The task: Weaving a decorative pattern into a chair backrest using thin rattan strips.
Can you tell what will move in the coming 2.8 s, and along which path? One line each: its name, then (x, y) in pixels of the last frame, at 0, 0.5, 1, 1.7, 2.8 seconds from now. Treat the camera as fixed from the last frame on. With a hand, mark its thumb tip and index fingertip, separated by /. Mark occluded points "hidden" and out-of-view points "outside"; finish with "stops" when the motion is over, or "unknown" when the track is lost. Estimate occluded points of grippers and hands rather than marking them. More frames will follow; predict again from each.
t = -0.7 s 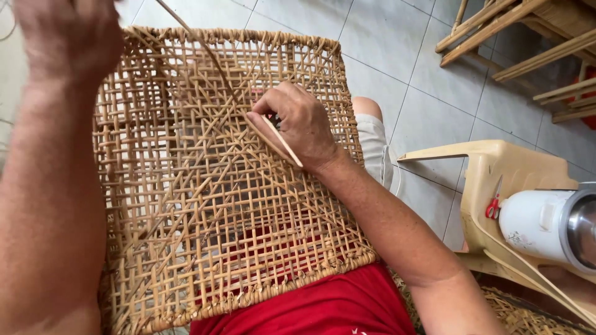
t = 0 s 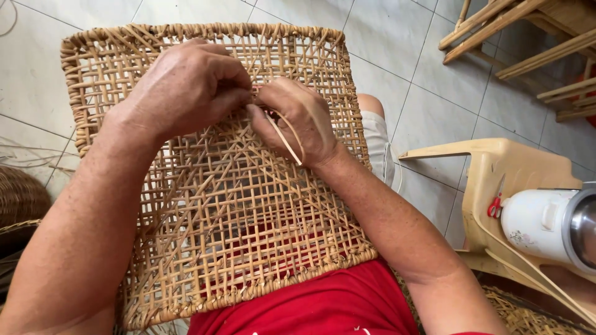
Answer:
long thin rattan strip: (287, 124) (271, 109) (269, 128) hidden (250, 73)
short pale weaving stick: (284, 140) (296, 142) (279, 143) (296, 145) (278, 139)
left hand: (250, 98)/(249, 91) (245, 116)/(237, 95) (255, 128)/(247, 136) (290, 124)/(291, 64) (237, 74)/(245, 34)
right hand: (250, 107)/(251, 103) (263, 109)/(262, 108) (256, 125)/(257, 116) (262, 125)/(252, 104) (241, 108)/(239, 98)

